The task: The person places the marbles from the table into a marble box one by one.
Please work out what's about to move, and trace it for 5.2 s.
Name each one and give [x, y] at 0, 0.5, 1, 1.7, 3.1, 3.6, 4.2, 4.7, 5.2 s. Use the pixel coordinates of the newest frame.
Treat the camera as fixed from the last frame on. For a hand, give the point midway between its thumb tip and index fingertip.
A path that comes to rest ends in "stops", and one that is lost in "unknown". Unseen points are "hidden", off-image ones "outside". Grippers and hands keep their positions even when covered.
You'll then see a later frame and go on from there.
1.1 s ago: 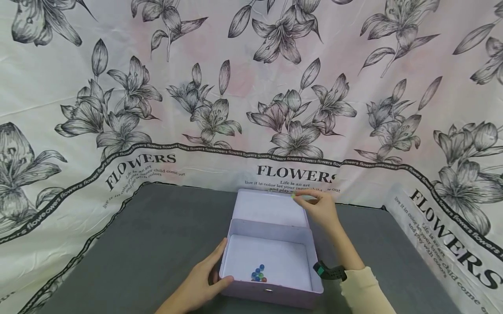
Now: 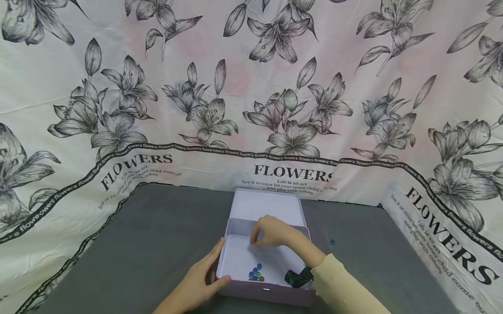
yellow-green glass marble: [252, 245] [254, 244] [254, 264] stops
dark blue glass marble: [332, 242] [332, 242] [332, 242] [332, 242] [332, 242] [330, 233] [316, 209] [292, 203] [268, 205]
right hand: [258, 244] [258, 240] [286, 216] [338, 218] [334, 241] [332, 231] [319, 208] [296, 203] [272, 205]

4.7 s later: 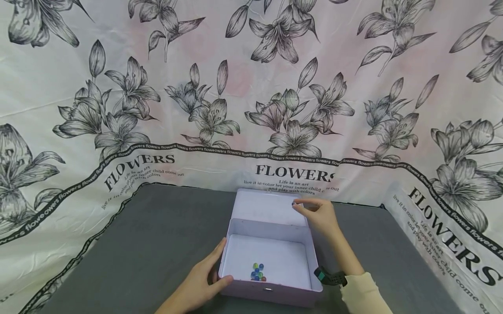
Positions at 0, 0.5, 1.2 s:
dark blue glass marble: [294, 203] [270, 204] [256, 233]
right hand: [298, 203] [273, 205] [259, 232]

